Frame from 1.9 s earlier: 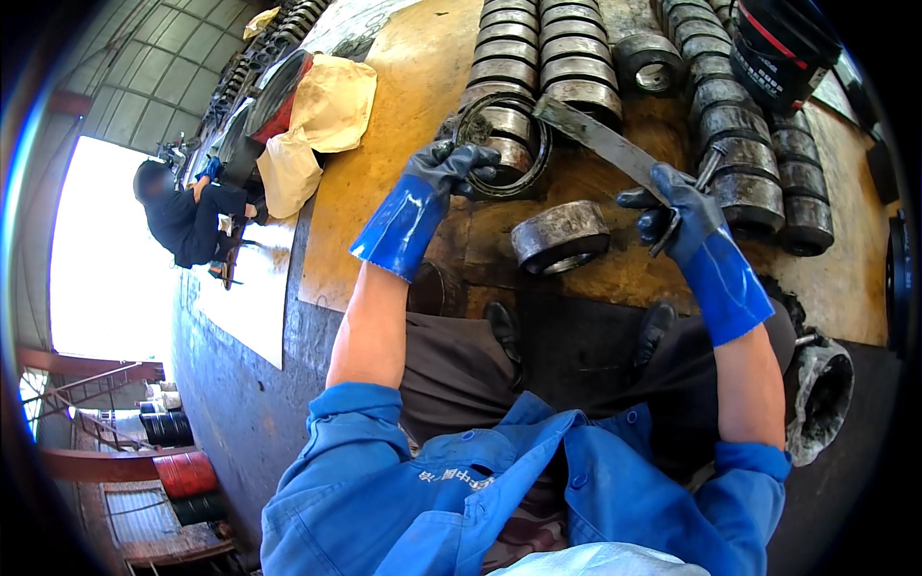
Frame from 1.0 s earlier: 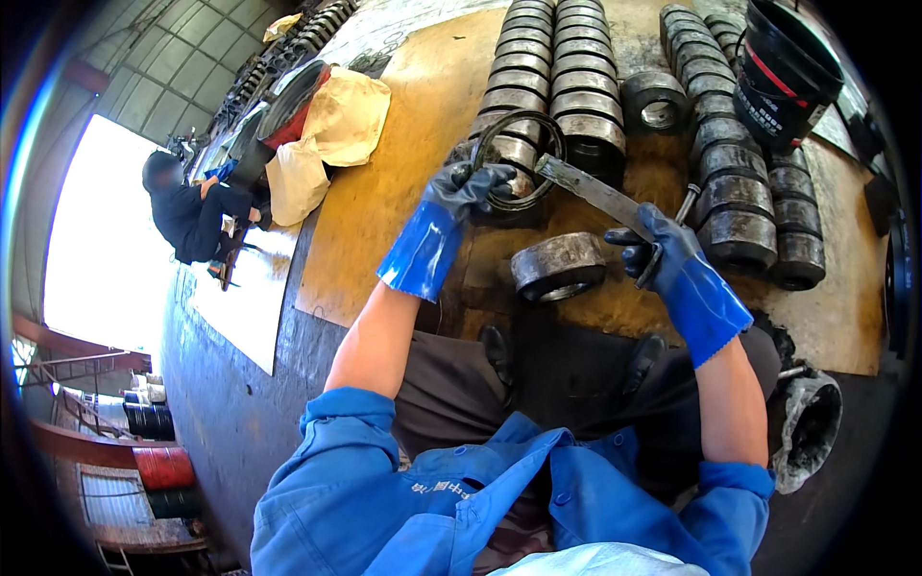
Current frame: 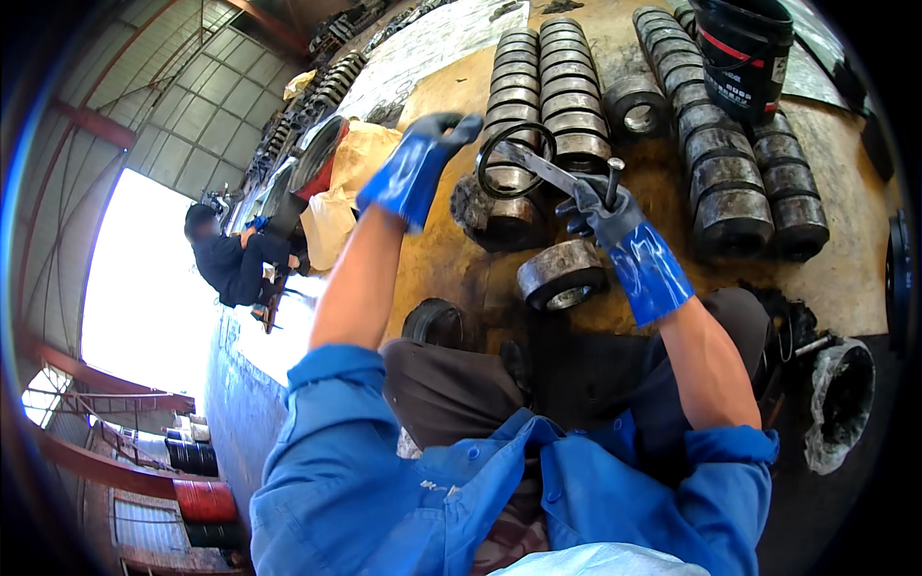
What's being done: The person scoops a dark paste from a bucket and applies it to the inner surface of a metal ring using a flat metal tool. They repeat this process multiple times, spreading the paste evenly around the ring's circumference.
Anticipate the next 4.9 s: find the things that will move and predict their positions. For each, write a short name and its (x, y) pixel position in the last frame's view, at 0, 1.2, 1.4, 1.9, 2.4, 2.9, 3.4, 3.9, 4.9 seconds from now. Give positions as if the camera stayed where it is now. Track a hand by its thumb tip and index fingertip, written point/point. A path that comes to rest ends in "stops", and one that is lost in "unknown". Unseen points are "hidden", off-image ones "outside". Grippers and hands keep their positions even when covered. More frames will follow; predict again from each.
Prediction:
thin dark metal ring: (516, 160) (492, 164) (476, 175) (474, 195) (467, 177) (460, 140) (450, 142) (451, 151) (495, 213)
flat metal scraper blade: (547, 170) (543, 187) (541, 182) (537, 184) (548, 176) (544, 176) (530, 191) (542, 184) (515, 209)
long steel bolt: (612, 190) (581, 226) (584, 219) (588, 216) (611, 199) (612, 210) (597, 230) (609, 215) (552, 279)
left hand: (476, 124)/(469, 128) (489, 152)/(468, 158) (468, 160)/(455, 168) (467, 182)/(443, 191) (453, 168)/(449, 179) (445, 149)/(454, 155) (434, 170)/(453, 169) (430, 175)/(448, 176) (480, 216)/(484, 224)
right hand: (575, 184)/(566, 183) (582, 223)/(571, 195) (587, 219)/(570, 189) (582, 210)/(570, 188) (582, 198)/(575, 191) (580, 189)/(571, 196) (564, 210)/(558, 217) (578, 193)/(571, 198) (564, 246)/(547, 221)

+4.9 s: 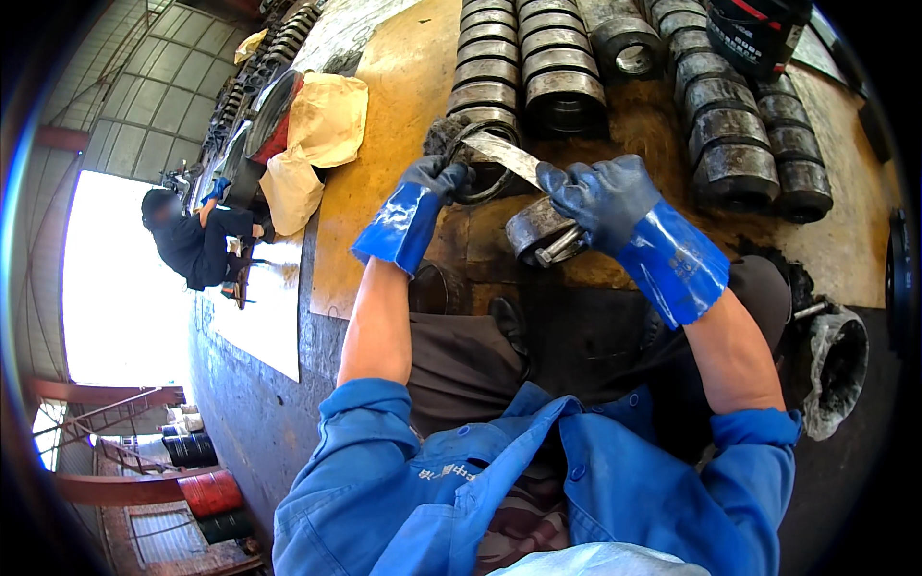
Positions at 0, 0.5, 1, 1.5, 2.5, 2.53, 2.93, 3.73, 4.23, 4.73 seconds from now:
thin dark metal ring: (481, 161) (446, 95) (461, 93) (450, 93) (468, 102) (469, 103) (497, 141) (510, 154) (519, 150) (503, 127)
flat metal scraper blade: (513, 158) (571, 122) (573, 117) (573, 113) (582, 110) (582, 110) (581, 126) (604, 119) (571, 125) (684, 50)
long steel bolt: (562, 243) (664, 175) (661, 174) (664, 174) (672, 176) (672, 177) (685, 174) (683, 181) (669, 180) (762, 163)
left hand: (464, 166)/(468, 174) (425, 121)/(444, 120) (438, 125)/(457, 122) (433, 125)/(450, 121) (439, 129)/(460, 133) (440, 130)/(462, 135) (461, 151)/(479, 164) (484, 168)/(493, 173) (497, 162)/(508, 165) (489, 144)/(494, 141)
right hand: (574, 203)/(554, 173) (633, 141)/(615, 146) (637, 136)/(615, 144) (642, 135)/(620, 144) (652, 135)/(629, 142) (653, 134)/(629, 142) (653, 140)/(636, 148) (659, 138)/(642, 145) (639, 146)/(618, 154) (754, 112)/(724, 107)

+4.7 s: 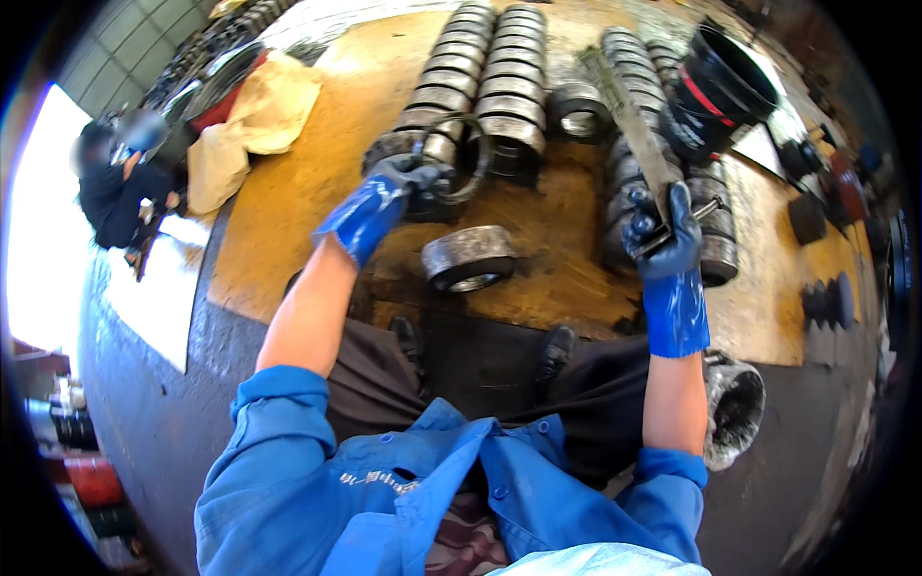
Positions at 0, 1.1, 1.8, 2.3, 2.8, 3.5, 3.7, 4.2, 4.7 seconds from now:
thin dark metal ring: (451, 158) (742, 49) hidden hidden hidden hidden hidden hidden hidden
flat metal scraper blade: (634, 130) (678, 370) (726, 417) (698, 424) (708, 440) (764, 381) (824, 205) (604, 182) (629, 201)
long steel bolt: (676, 229) (664, 429) (664, 436) (665, 441) hidden hidden hidden (652, 247) (667, 259)
left hand: (434, 170)/(438, 169) (690, 35)/(696, 44) (389, 109)/(402, 116) (382, 173)/(404, 171) (387, 189)/(407, 198) (397, 215)/(401, 222) (410, 215)/(409, 230) (413, 236)/(418, 254) (428, 242)/(441, 253)
right hand: (678, 188)/(653, 181) (677, 413)/(668, 408) (709, 434)/(714, 431) (673, 450)/(685, 441) (699, 464)/(696, 451) (733, 432)/(729, 420) (815, 276)/(805, 259) (646, 211)/(619, 206) (662, 223)/(644, 218)

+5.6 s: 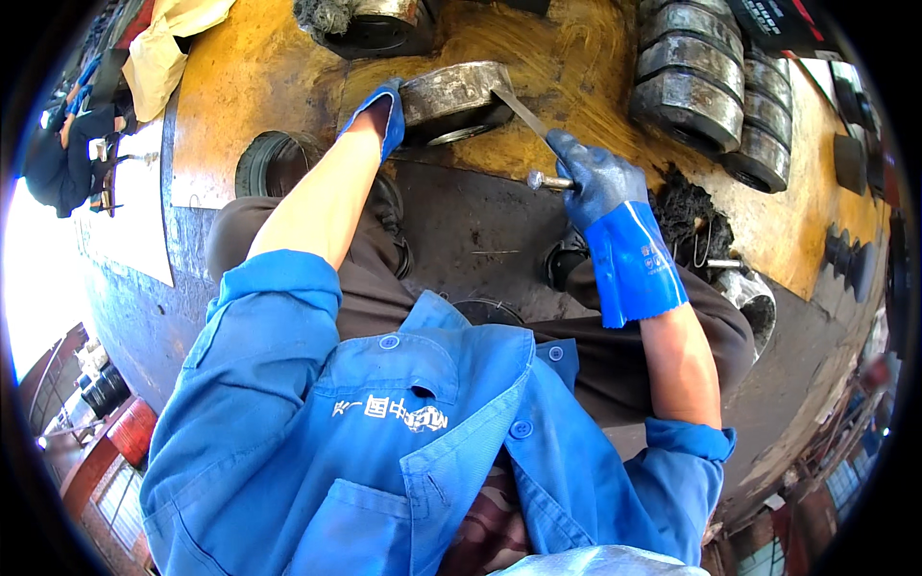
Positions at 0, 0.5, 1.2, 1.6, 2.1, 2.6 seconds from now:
flat metal scraper blade: (527, 117) (514, 108) (634, 79) (642, 86) (649, 98) (660, 103)
long steel bolt: (555, 183) (562, 176) (675, 160) (676, 168) (688, 194) (709, 225)
heavy steel bearing housing: (454, 104) (452, 103) (466, 130) (468, 152) (450, 158) (460, 139)
left hand: (400, 94)/(412, 92) (393, 82)/(406, 91) (416, 115)/(435, 120) (414, 198)/(428, 167) (411, 170)/(413, 170) (417, 138)/(416, 125)
right hand: (579, 173)/(561, 140) (579, 137)/(549, 117) (684, 150)/(668, 103) (687, 153)/(676, 111) (693, 167)/(684, 126) (701, 182)/(691, 138)

